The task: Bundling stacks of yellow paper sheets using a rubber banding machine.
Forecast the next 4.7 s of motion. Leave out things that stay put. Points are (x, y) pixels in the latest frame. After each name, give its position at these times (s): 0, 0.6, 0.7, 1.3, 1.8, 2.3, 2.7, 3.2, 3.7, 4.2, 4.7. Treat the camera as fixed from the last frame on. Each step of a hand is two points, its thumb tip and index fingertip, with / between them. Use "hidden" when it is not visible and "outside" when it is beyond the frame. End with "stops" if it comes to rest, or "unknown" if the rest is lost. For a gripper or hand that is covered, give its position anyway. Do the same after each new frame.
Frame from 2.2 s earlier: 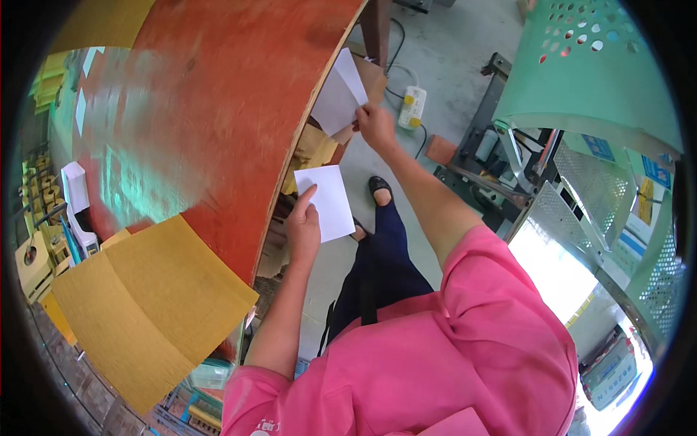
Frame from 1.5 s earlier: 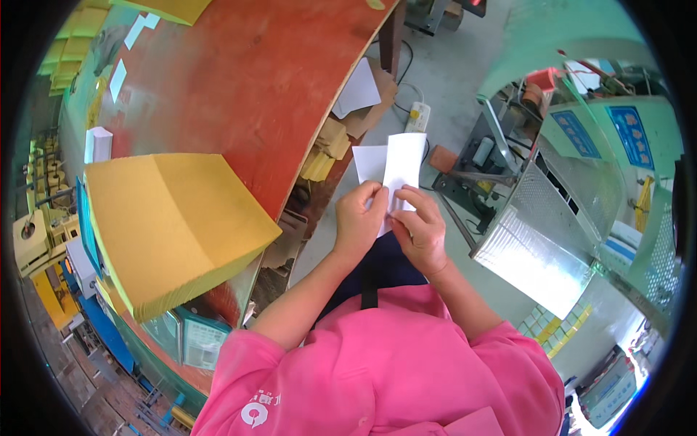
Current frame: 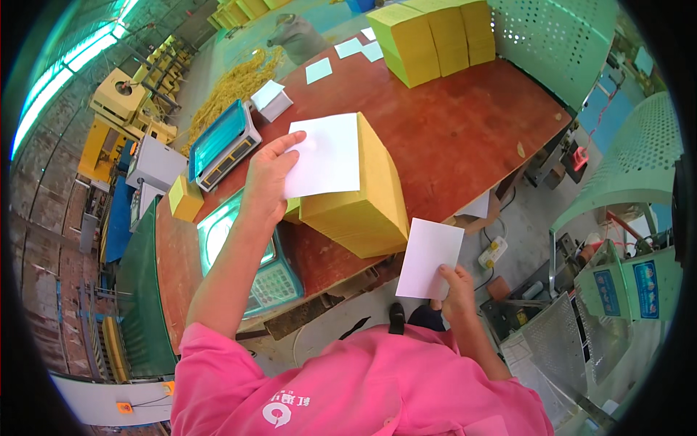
thick stack of yellow paper: (359, 202) (359, 202) (359, 202) (361, 193) (380, 216) (481, 312) (544, 371) stops
white paper sheet: (325, 155) (332, 159) (333, 160) (329, 157) (345, 198) (460, 283) (536, 363) (523, 351) (533, 357) (526, 367) (522, 365)
white paper sheet: (429, 258) (425, 265) (425, 265) (424, 254) (425, 263) (508, 386) (555, 417) (566, 397) (557, 403) (564, 398) (560, 394)
left hand: (298, 153)/(306, 136) (315, 165)/(317, 147) (317, 168)/(318, 148) (327, 149)/(321, 140) (344, 178)/(349, 158) (486, 291)/(495, 279) (549, 356)/(555, 353) (537, 342)/(540, 341) (545, 351)/(546, 345) stops
right hand: (442, 269)/(437, 263) (436, 273)/(431, 267) (437, 275)/(431, 268) (434, 257)/(420, 249) (431, 270)/(424, 258) (511, 402)/(515, 388) (556, 422)/(559, 412) (560, 408)/(561, 397) (556, 403)/(556, 394) (562, 403)/(571, 391) (561, 398)/(568, 388)

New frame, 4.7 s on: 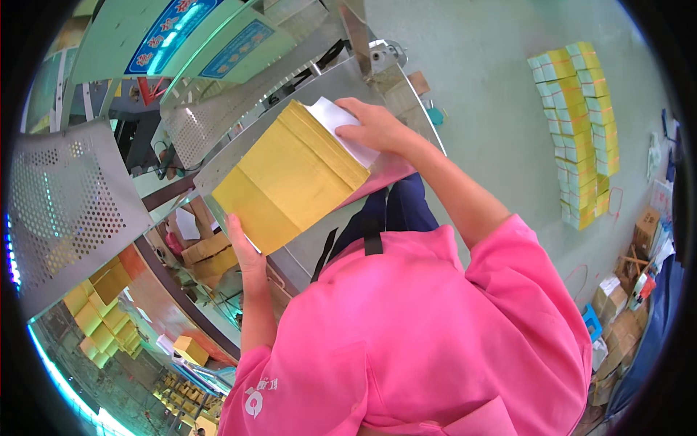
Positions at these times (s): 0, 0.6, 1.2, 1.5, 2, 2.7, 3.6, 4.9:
thick stack of yellow paper: (290, 178) (287, 177) (292, 177) (291, 177) (289, 181) (294, 181) (297, 179) (313, 175)
white paper sheet: (340, 128) (345, 138) (341, 133) (361, 154) (316, 117) hidden hidden hidden
left hand: (231, 216)/(239, 202) (226, 217)/(238, 200) (235, 214)/(240, 198) (236, 215)/(241, 199) (239, 216)/(244, 198) (245, 209)/(247, 189) (245, 213)/(263, 198) (301, 232)/(292, 217)
right hand: (341, 129)/(340, 103) (338, 136)/(325, 115) (342, 134)/(331, 120) (338, 126)/(332, 126) (332, 141)/(329, 133) (345, 125)/(333, 118) (349, 128)/(339, 122) (365, 131)/(347, 111)

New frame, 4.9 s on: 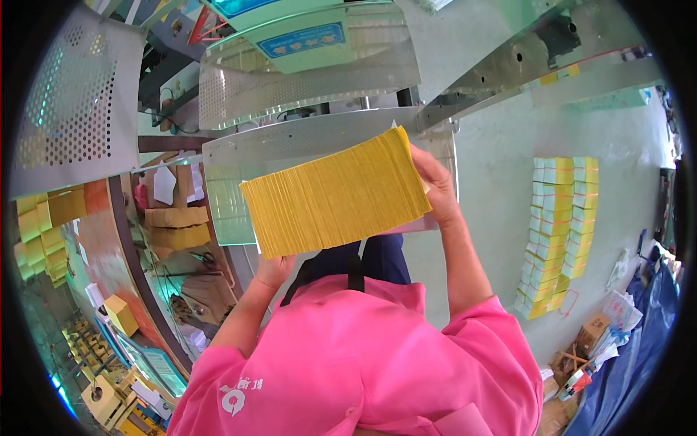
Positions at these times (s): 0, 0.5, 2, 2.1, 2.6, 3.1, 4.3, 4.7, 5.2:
thick stack of yellow paper: (338, 196) (338, 209) (336, 170) (338, 169) (337, 167) (336, 168) (340, 169) (341, 171) (347, 174)
white paper sheet: hidden hidden (396, 130) (397, 126) (410, 150) (408, 152) (402, 130) hidden hidden
left hand: (296, 245)/(291, 227) (277, 223)/(281, 224) (263, 166)/(264, 168) (263, 165)/(266, 167) (264, 171)/(265, 168) (265, 170)/(264, 170) (274, 175)/(272, 167) (260, 179)/(279, 176) (272, 184)/(281, 173)
right hand: (406, 177)/(401, 153) (409, 180)/(398, 164) (414, 151)/(408, 152) (415, 153)/(411, 154) (414, 177)/(404, 149) (418, 189)/(404, 159) (416, 157)/(400, 143) (420, 159)/(406, 141) (433, 152)/(416, 142)

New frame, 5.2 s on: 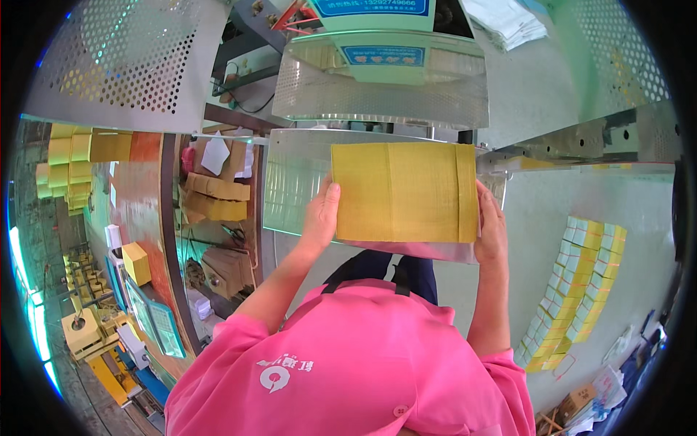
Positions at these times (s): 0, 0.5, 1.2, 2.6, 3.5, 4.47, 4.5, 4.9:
thick stack of yellow paper: (404, 193) (401, 191) (411, 175) (420, 133) (424, 129) (377, 194) stops
red plastic band: hidden hidden hidden (259, 108) (425, 118) (378, 184) stops
left hand: (334, 185)/(341, 176) (326, 183)/(339, 170) (334, 158)/(356, 151) (363, 123)/(373, 112) (373, 112)/(387, 110) (320, 189)/(315, 180) (319, 189)/(315, 181) (323, 191)/(316, 186)
right hand: (485, 192)/(470, 179) (471, 195)/(463, 180) (487, 179)/(474, 160) (490, 144)/(473, 128) (478, 143)/(477, 141) (449, 197)/(446, 188) (448, 195)/(445, 187) (442, 199)/(443, 194)

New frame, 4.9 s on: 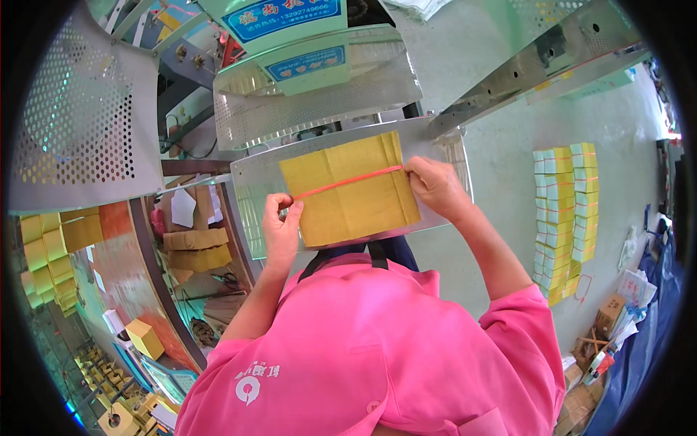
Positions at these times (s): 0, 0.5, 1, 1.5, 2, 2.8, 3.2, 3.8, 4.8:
thick stack of yellow paper: (351, 190) (348, 189) (351, 191) (351, 165) (352, 172) (351, 172) (338, 171) (445, 234) (573, 300)
red plastic band: (350, 181) (346, 183) (350, 189) (362, 191) hidden hidden hidden hidden (569, 304)
left hand: (299, 204)/(291, 201) (295, 204)/(288, 203) (297, 207)/(292, 209) (284, 194)/(298, 179) (266, 194)/(270, 164) (289, 188)/(287, 162) (298, 198)/(288, 178) (389, 219)/(393, 207) (588, 274)/(579, 278)
right hand: (411, 173)/(410, 168) (406, 167)/(405, 165) (414, 183)/(413, 179) (427, 149)/(410, 133) (449, 146)/(448, 111) (393, 115)/(379, 108) (401, 130)/(391, 114) (484, 239)/(478, 224) (565, 314)/(562, 309)

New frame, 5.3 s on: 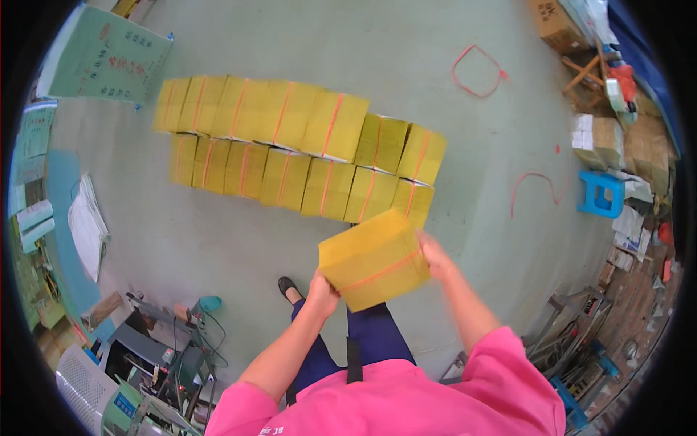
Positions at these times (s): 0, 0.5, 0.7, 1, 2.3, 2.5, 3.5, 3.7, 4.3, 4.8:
thick stack of yellow paper: (374, 259) (398, 151) (386, 143) (387, 144) hidden hidden hidden hidden hidden hidden
red plastic band: (380, 272) (400, 154) (386, 147) (387, 145) hidden hidden hidden hidden hidden hidden
left hand: (328, 260)/(340, 257) (364, 172)/(376, 174) (360, 171)/(371, 175) (333, 212)/(334, 214) (313, 426)/(315, 418) (331, 418)/(335, 411) outside outside outside outside
right hand: (415, 229)/(406, 231) (400, 114)/(400, 129) (380, 105)/(389, 115) (393, 103)/(394, 102) (251, 346)/(249, 342) (240, 360)/(238, 356) (246, 434)/(248, 432) (227, 432)/(228, 429) (207, 413)/(205, 409) (203, 417)/(204, 414)

